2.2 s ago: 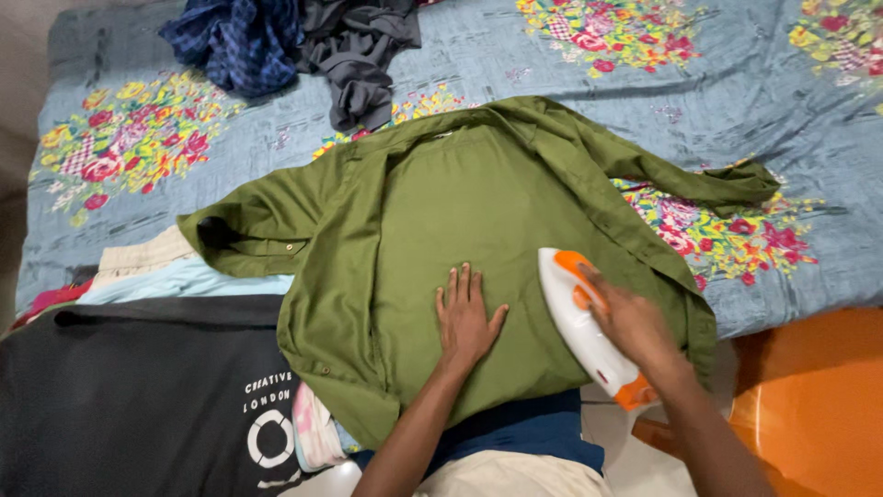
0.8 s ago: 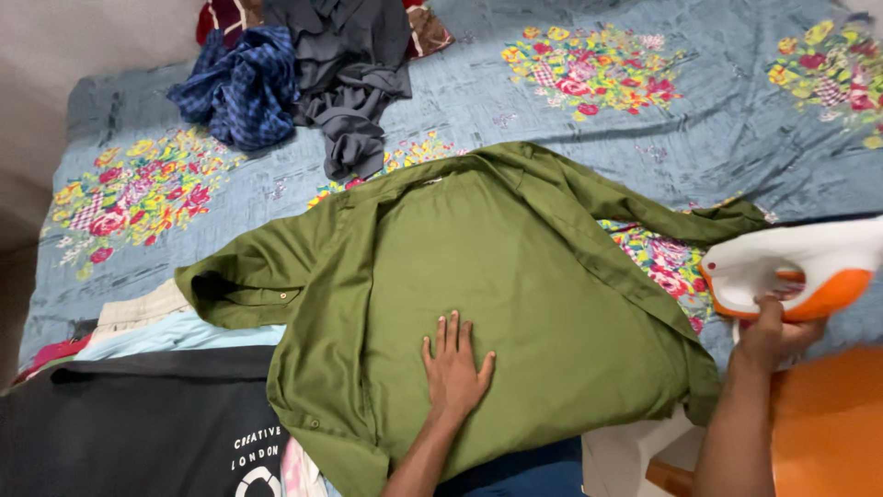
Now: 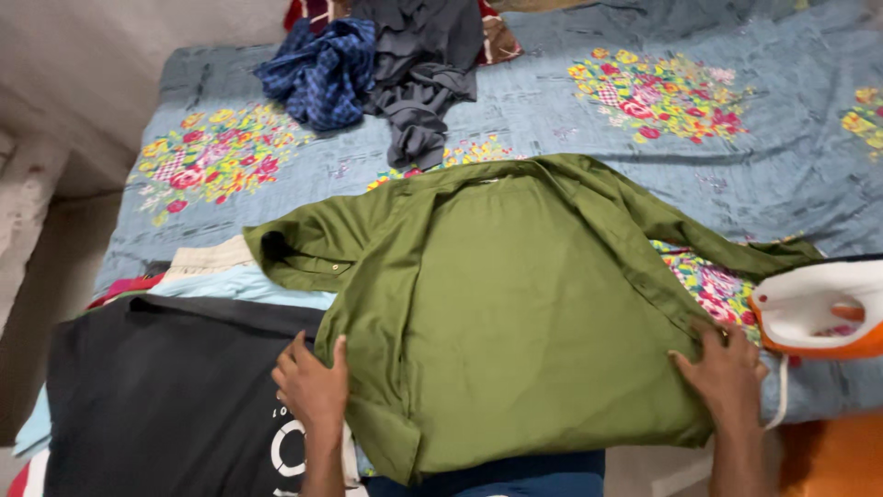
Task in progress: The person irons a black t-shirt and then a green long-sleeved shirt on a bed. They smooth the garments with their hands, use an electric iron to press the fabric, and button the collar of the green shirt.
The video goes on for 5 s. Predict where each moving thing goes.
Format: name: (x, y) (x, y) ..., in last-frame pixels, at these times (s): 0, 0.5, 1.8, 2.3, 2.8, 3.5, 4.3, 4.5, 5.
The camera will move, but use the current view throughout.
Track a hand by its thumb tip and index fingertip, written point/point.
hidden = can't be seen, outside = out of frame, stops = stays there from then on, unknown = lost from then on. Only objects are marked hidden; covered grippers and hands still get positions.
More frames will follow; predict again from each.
green long-sleeved shirt: (513, 311) (527, 307) (518, 309) (516, 299) (521, 308) (513, 306) (510, 295) stops
left hand: (342, 341)/(301, 336) (445, 352)/(431, 338) (475, 432)/(460, 433) (486, 400)/(478, 403) (434, 213)/(407, 194) (489, 193)/(483, 186) (491, 187)/(483, 176) (491, 189)/(488, 181) (492, 187)/(487, 184)
right hand: (680, 355)/(704, 327) (676, 333)/(693, 315) (583, 379)/(593, 354) (554, 427)/(558, 409) (527, 203)/(538, 191) (508, 188)/(513, 177) (509, 198)/(516, 190) (510, 193)/(518, 185) (506, 190)/(515, 182)

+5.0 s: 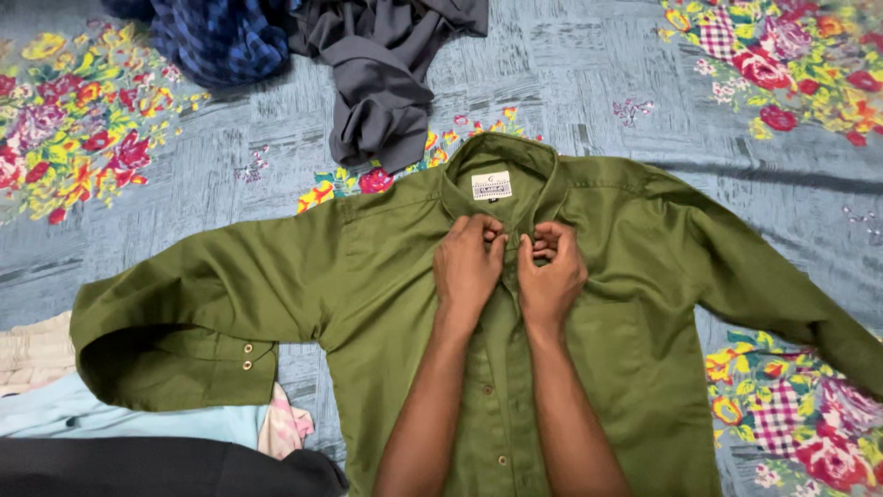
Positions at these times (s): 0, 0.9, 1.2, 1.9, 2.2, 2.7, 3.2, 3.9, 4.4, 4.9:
green long-sleeved shirt: (508, 362) (504, 355) (503, 354) (506, 355) (505, 359) (505, 364) (509, 368) (526, 389) (524, 484) (524, 484)
left hand: (502, 234)/(495, 227) (502, 236)/(502, 222) (504, 235)/(501, 222) (502, 233)/(489, 230) (500, 235)/(498, 229) (502, 236)/(496, 227) (491, 221)/(482, 203) (494, 246)/(496, 215) (341, 394)/(349, 424) outside
right hand: (525, 237)/(542, 228) (524, 234)/(527, 222) (515, 239)/(521, 223) (522, 238)/(526, 224) (514, 239)/(530, 226) (508, 244)/(524, 224) (522, 251)/(533, 238) (527, 271)/(529, 263) (526, 382)/(528, 377) outside

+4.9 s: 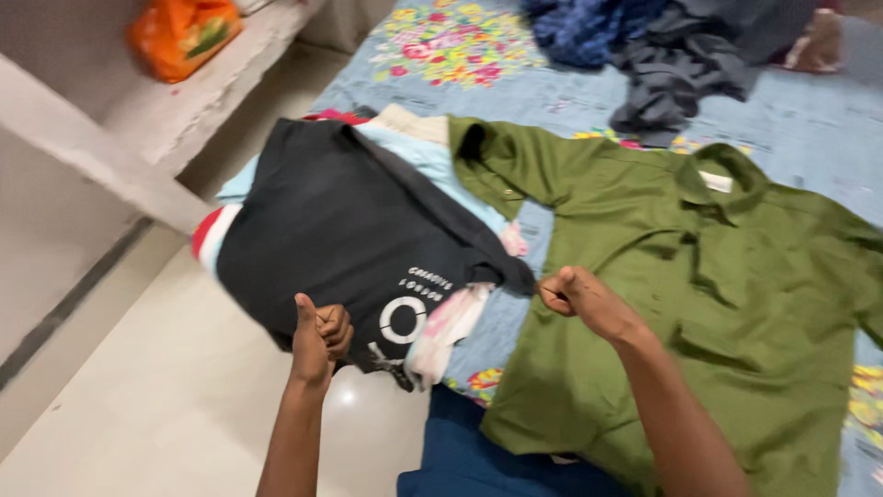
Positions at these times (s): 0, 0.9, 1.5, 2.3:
left hand: (289, 299)/(317, 338) (257, 347)/(294, 380) (260, 355)/(298, 388) (262, 356)/(299, 389)
right hand: (570, 275)/(576, 304) (602, 286)/(599, 322) stops

